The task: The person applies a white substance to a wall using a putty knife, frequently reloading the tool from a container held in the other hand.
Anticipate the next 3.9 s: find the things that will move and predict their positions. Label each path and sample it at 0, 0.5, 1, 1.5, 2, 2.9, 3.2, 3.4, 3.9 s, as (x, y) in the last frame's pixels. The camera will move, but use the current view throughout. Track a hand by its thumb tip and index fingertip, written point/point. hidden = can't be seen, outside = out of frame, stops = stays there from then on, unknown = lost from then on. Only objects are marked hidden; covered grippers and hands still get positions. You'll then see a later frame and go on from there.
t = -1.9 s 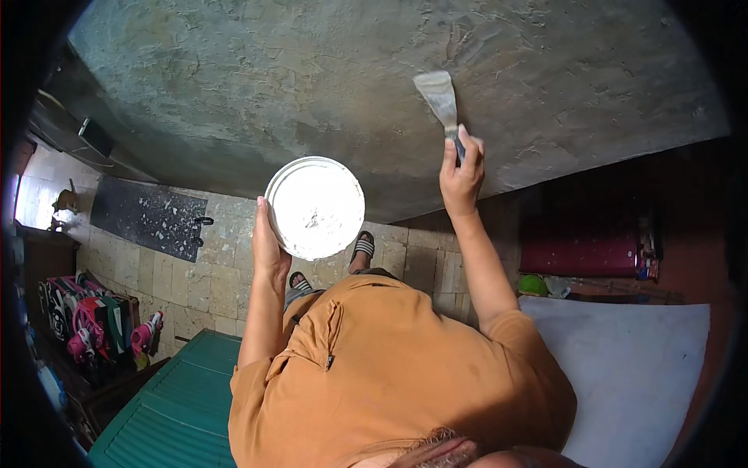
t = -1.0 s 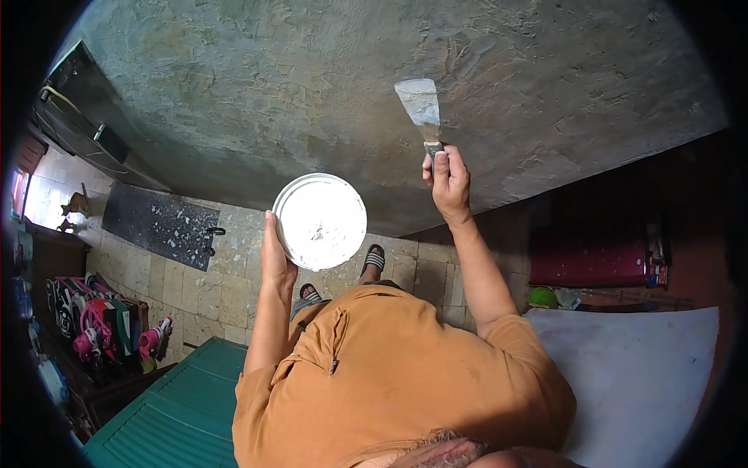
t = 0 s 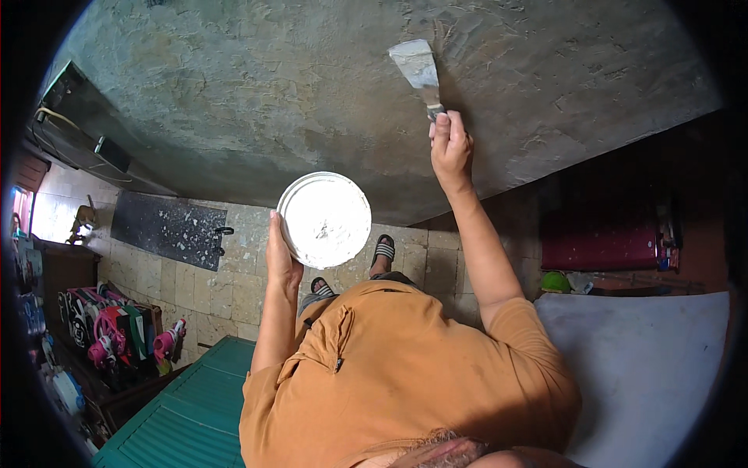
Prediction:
white round putty container: (324, 220) (323, 222) (319, 225) (316, 226) (315, 224) stops
metal putty knife with dark handle: (428, 89) (444, 73) (431, 73) (425, 75) (436, 78) (396, 100) (382, 122) (385, 92) (413, 92)
left hand: (271, 213)/(294, 205) (272, 215)/(294, 207) (269, 219)/(291, 211) (266, 221)/(287, 212) (265, 218)/(286, 210) (257, 223)/(277, 213) stops
right hand: (440, 117)/(438, 127) (448, 105)/(439, 116) (431, 105)/(420, 114) (423, 102)/(411, 111) (434, 105)/(419, 116) (396, 122)/(385, 131) (385, 141)/(378, 151) (386, 119)/(377, 129) (411, 116)/(401, 123)

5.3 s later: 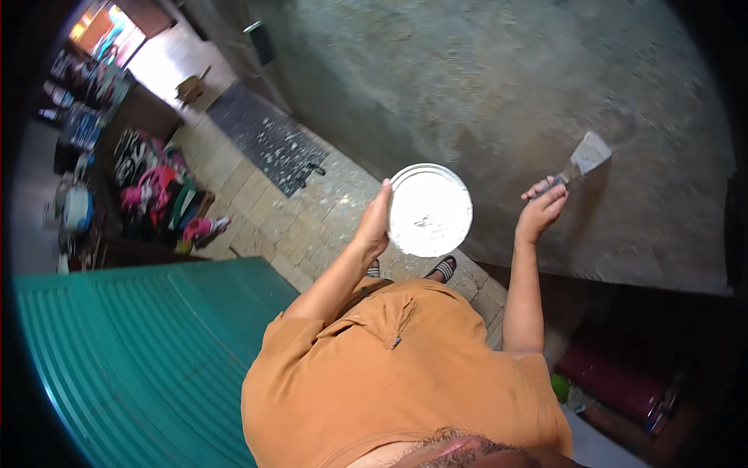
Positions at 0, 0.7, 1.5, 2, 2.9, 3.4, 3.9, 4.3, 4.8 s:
white round putty container: (429, 211) (398, 216) (415, 222) (426, 226) (428, 234) (427, 232) (428, 234) (418, 240) (407, 240)
metal putty knife with dark handle: (570, 171) (556, 181) (640, 140) (627, 143) (658, 169) (621, 136) (615, 138) (624, 185) (565, 125)
left hand: (385, 182)/(407, 188) (354, 188)/(379, 189) unknown
right hand: (560, 184)/(545, 180) (550, 207)/(547, 205) (654, 166)/(663, 173) (643, 172)/(654, 179) (667, 197)/(672, 205) (636, 162)/(646, 170) (630, 168)/(638, 174) (629, 216)/(627, 216) (552, 152)/(548, 154)

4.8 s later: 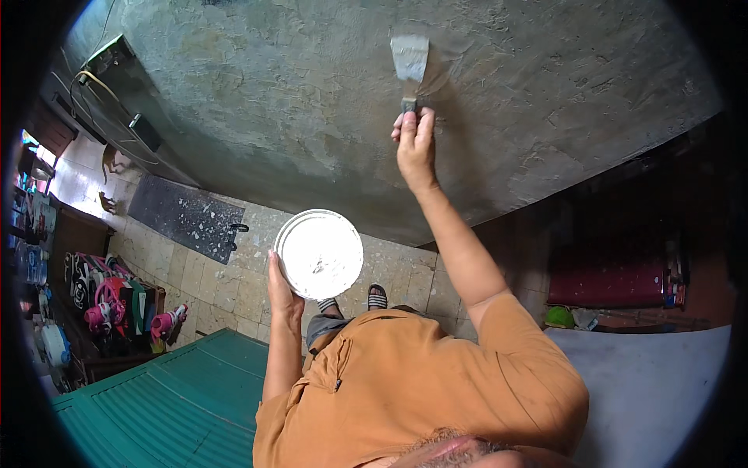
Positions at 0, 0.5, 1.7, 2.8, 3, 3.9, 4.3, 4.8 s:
white round putty container: (318, 254) (317, 254) (323, 251) (323, 247) (329, 242) (379, 233) (379, 231) (365, 221)
metal putty knife with dark handle: (410, 84) (398, 78) (406, 145) (400, 180) (415, 187) (429, 232) (430, 229) (403, 237)
left hand: (271, 251)/(290, 241) (269, 250)/(288, 241) (275, 246)/(294, 237) (276, 243)/(295, 233) (280, 238)/(301, 229) (329, 222)/(349, 218) (331, 226)/(349, 218) (316, 208)/(338, 203)
right hand: (407, 115)/(406, 118) (389, 107)/(391, 107) (399, 166)/(396, 174) (407, 201)/(409, 194) (427, 217)/(431, 200) (445, 238)/(437, 226) (442, 230)/(432, 218) (421, 246)/(412, 231)

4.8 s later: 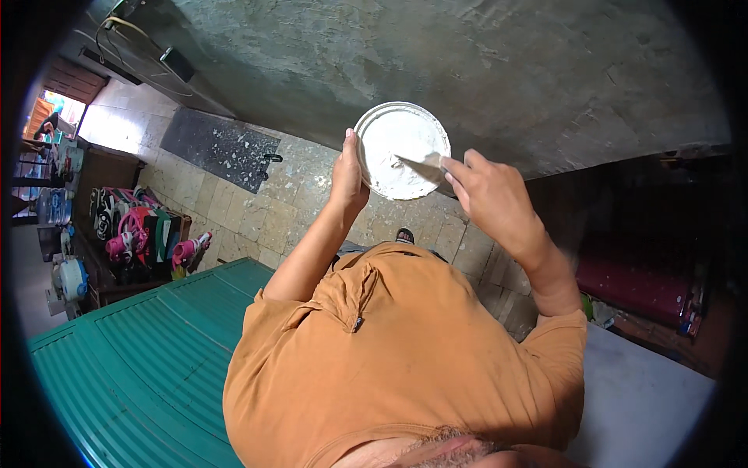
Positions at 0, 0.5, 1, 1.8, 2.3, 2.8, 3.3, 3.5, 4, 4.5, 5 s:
white round putty container: (401, 151) (381, 149) (388, 147) (381, 145) (379, 144) (380, 147) (382, 150) (382, 150) (380, 154) (380, 153) (369, 153)
metal putty knife with dark handle: (439, 168) (403, 161) (420, 152) (432, 136) (540, 56) outside outside hidden hidden (585, 23) outside
left hand: (348, 130)/(374, 130) (328, 127)/(356, 130) (336, 120)/(362, 128) (333, 119)/(359, 123) (331, 116)/(357, 120) (331, 120)/(357, 123) (334, 122)/(360, 125) unknown
right hand: (457, 182)/(449, 164) (430, 174)/(419, 159) (445, 166)/(436, 151) (456, 152)/(452, 141) (564, 93)/(566, 72) unknown

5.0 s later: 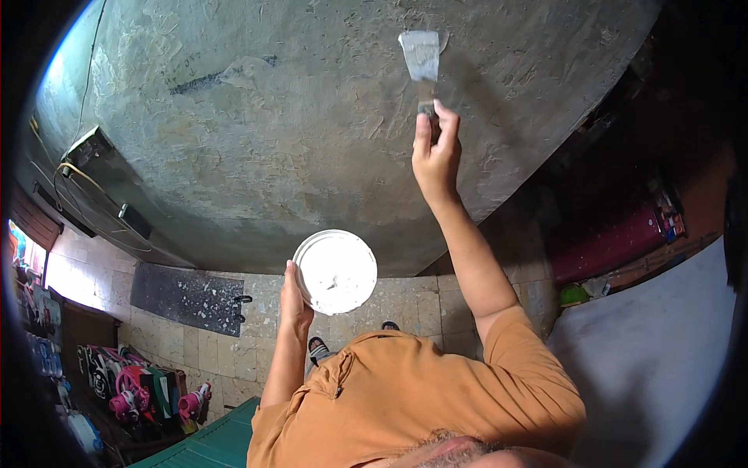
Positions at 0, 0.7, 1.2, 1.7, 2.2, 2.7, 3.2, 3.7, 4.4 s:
metal putty knife with dark handle: (424, 84) (422, 118) (424, 97) (416, 75) (412, 89) (426, 56) (433, 82) (434, 93) (421, 114)
right hand: (418, 122)/(428, 111) (417, 143)/(428, 132) (415, 129)/(428, 117) (409, 109)/(422, 96) (410, 122)/(423, 109) (423, 92)/(437, 79) (426, 115)/(439, 102) (424, 127)/(437, 116) (413, 147)/(424, 139)

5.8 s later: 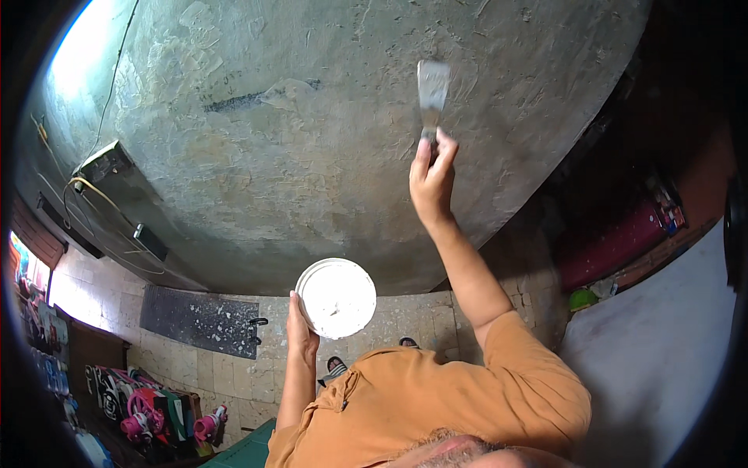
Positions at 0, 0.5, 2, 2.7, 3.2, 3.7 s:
white round putty container: (335, 298) (310, 303) (268, 286) (273, 288) (278, 289) hidden
metal putty knife with dark handle: (430, 112) (415, 98) (387, 116) (387, 82) (422, 83) (391, 115)
left hand: (293, 292)/(311, 286) (269, 292)/(287, 289) (233, 267)/(251, 270) (235, 270)/(253, 273) (241, 271)/(259, 275) unknown
right hand: (422, 142)/(434, 133) (395, 135)/(409, 118) (360, 146)/(388, 122) (371, 124)/(391, 93) (396, 121)/(428, 93) (363, 151)/(391, 126)

